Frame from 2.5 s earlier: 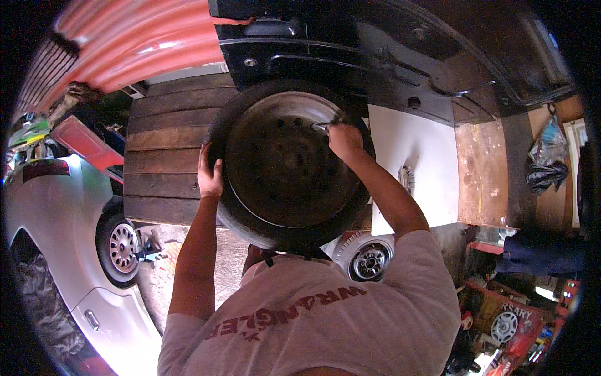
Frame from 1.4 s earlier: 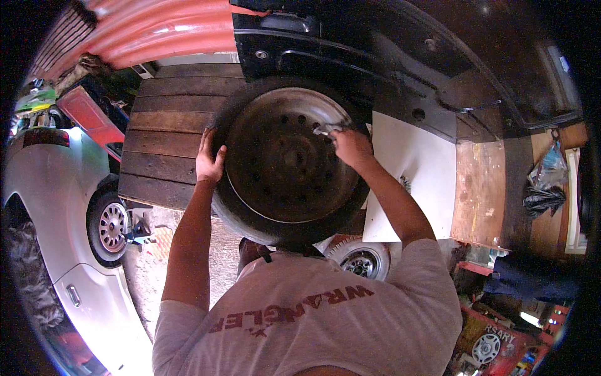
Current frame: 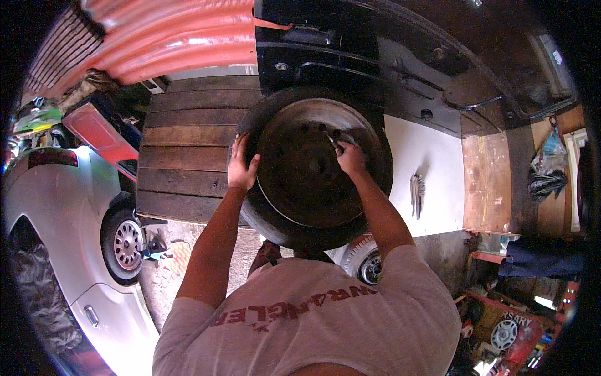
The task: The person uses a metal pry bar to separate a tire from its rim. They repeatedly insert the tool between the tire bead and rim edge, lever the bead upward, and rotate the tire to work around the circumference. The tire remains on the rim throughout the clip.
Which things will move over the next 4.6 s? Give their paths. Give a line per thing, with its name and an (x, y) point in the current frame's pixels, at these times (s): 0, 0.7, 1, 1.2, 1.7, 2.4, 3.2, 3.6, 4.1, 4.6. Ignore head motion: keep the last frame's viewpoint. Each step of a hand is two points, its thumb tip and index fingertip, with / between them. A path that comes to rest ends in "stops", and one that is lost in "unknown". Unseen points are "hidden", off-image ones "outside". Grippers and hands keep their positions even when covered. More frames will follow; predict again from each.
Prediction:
black-handled metal hand tool: (334, 144) (321, 146) (328, 125) (319, 140) (325, 143) (308, 178) (332, 182) (339, 174) stops
left hand: (259, 154)/(245, 134) (258, 156)/(244, 135) (259, 156)/(244, 136) (260, 156)/(245, 136) (258, 155)/(243, 136) (256, 154)/(241, 136) (256, 151)/(249, 135) (260, 155)/(249, 135) (269, 169)/(253, 148) unknown
right hand: (335, 148)/(337, 142) (324, 147)/(324, 141) (332, 132)/(330, 126) (324, 145)/(322, 137) (332, 145)/(331, 138) (309, 182)/(305, 174) (339, 188)/(340, 180) (344, 182)/(344, 172) (345, 185)/(342, 176) (349, 179)/(346, 172)

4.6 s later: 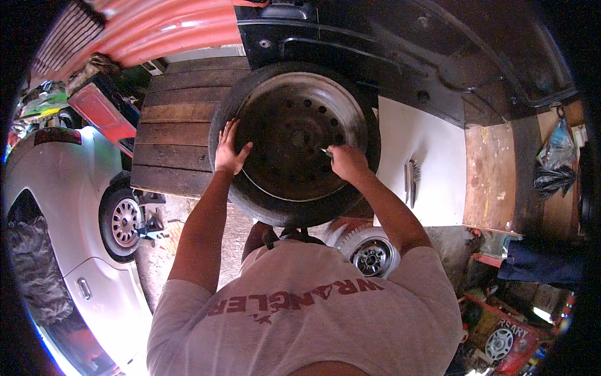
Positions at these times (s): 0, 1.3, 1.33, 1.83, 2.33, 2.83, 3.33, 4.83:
black-handled metal hand tool: (327, 152) (324, 147) (324, 150) (303, 137) (299, 140) (291, 126) (268, 124) (284, 108)
right hand: (333, 156)/(330, 149) (327, 151)/(328, 145) (327, 155)/(327, 148) (307, 144)/(304, 136) (302, 149)/(300, 139) (294, 135)/(297, 124) (273, 134)/(275, 124) (277, 117)/(283, 111)

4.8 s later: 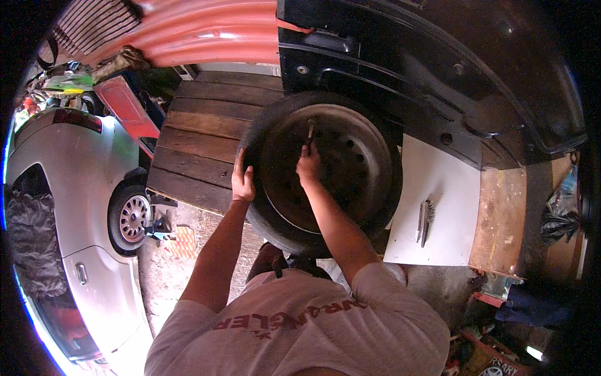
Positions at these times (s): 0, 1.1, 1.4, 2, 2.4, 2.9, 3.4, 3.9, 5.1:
black-handled metal hand tool: (310, 137) (305, 140) (292, 150) (391, 184) (390, 187) (395, 183) (399, 177) (367, 171) (292, 162)
left hand: (249, 167)/(243, 149) (252, 141)/(249, 127) (255, 141)/(252, 128) (267, 142)/(263, 135) (270, 138)/(262, 134) (268, 143)/(261, 141) (271, 151)/(264, 149) (250, 139)/(250, 131) (256, 153)/(251, 140)
right hand: (303, 146)/(308, 140) (297, 151)/(307, 146) (288, 158)/(296, 152) (379, 191)/(390, 195) (380, 194)/(388, 193) (381, 196)/(389, 193) (387, 191)/(393, 185) (358, 176)/(373, 171) (290, 172)/(296, 159)

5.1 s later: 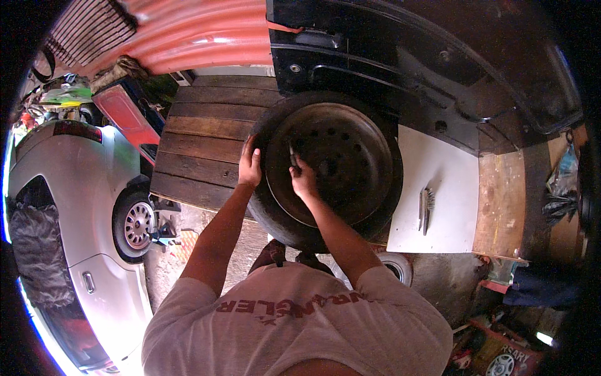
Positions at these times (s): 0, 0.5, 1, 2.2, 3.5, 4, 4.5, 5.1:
black-handled metal hand tool: (293, 156) (298, 157) (297, 151) (366, 148) (377, 133) (370, 123) (365, 120) (378, 134)
left hand: (257, 149)/(252, 136) (249, 150)/(245, 137) (251, 152)/(246, 140) (259, 145)/(258, 134) (280, 134)/(270, 118) (280, 131)/(271, 117) (278, 131)/(268, 117) (273, 136)/(263, 123)
right hand: (292, 166)/(297, 153) (295, 167)/(299, 151) (297, 161)/(301, 149) (359, 154)/(370, 148) (379, 150)/(377, 136) (377, 142)/(372, 127) (374, 142)/(366, 124) (389, 153)/(381, 135)

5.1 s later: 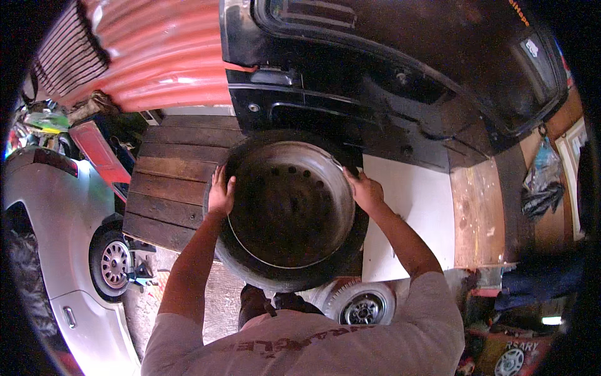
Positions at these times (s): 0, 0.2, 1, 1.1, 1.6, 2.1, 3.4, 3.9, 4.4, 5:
black-handled metal hand tool: (340, 165) (322, 150) (319, 151) (323, 152) (339, 162) (339, 161) (333, 158) (326, 152) (337, 162) (331, 154)
right hand: (352, 183)/(342, 166) (333, 170)/(323, 152) (332, 170)/(320, 152) (337, 172)/(325, 154) (351, 179)/(340, 160) (350, 183)/(342, 163) (343, 175)/(334, 160) (336, 171)/(329, 155) (346, 180)/(343, 164) (341, 167)/(346, 156)

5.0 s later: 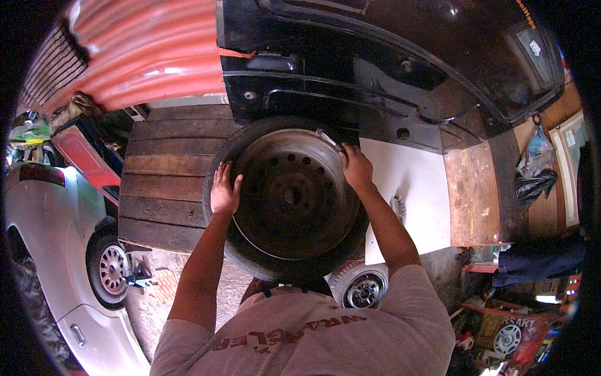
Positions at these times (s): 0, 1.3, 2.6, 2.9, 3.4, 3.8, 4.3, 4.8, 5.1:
black-handled metal hand tool: (331, 142) (330, 143) (339, 154) (348, 163) (331, 143) (324, 141) (325, 146) (338, 152) (313, 140)
right hand: (341, 154)/(345, 143) (336, 151)/(345, 145) (343, 164)/(355, 159) (349, 169)/(360, 164) (335, 155)/(346, 147) (329, 152)/(340, 147) (328, 154)/(339, 146) (338, 157)/(349, 149) (318, 149)/(329, 142)

